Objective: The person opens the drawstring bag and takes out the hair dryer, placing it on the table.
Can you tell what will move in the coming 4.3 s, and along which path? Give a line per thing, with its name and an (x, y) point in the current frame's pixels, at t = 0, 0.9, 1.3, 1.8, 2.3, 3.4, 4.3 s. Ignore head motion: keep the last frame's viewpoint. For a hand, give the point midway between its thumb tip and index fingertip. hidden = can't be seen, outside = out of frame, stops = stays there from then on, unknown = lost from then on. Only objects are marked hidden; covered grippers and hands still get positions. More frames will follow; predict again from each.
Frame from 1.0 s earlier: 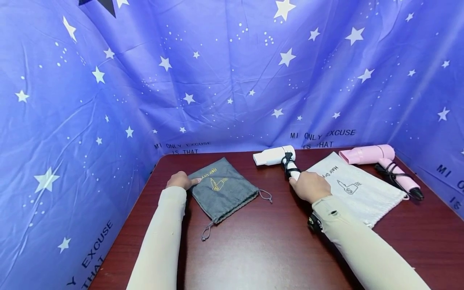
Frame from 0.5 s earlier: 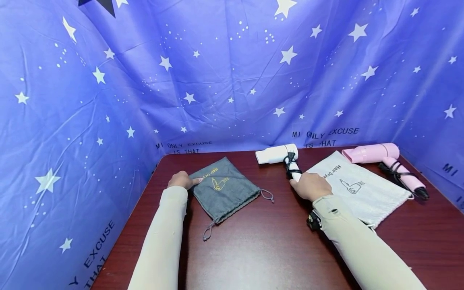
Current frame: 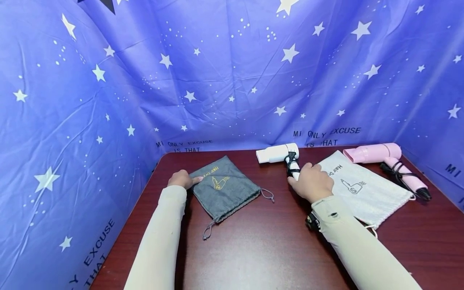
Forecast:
gray drawstring bag: (223, 187) (223, 187) (223, 187) (227, 188) (230, 189) (236, 192) (244, 197)
left hand: (200, 180) (210, 179) (212, 186) (216, 186) (219, 187) (224, 190) (232, 194)
right hand: (304, 177) (241, 186) (242, 194) (246, 195) (251, 197) (260, 200) unknown

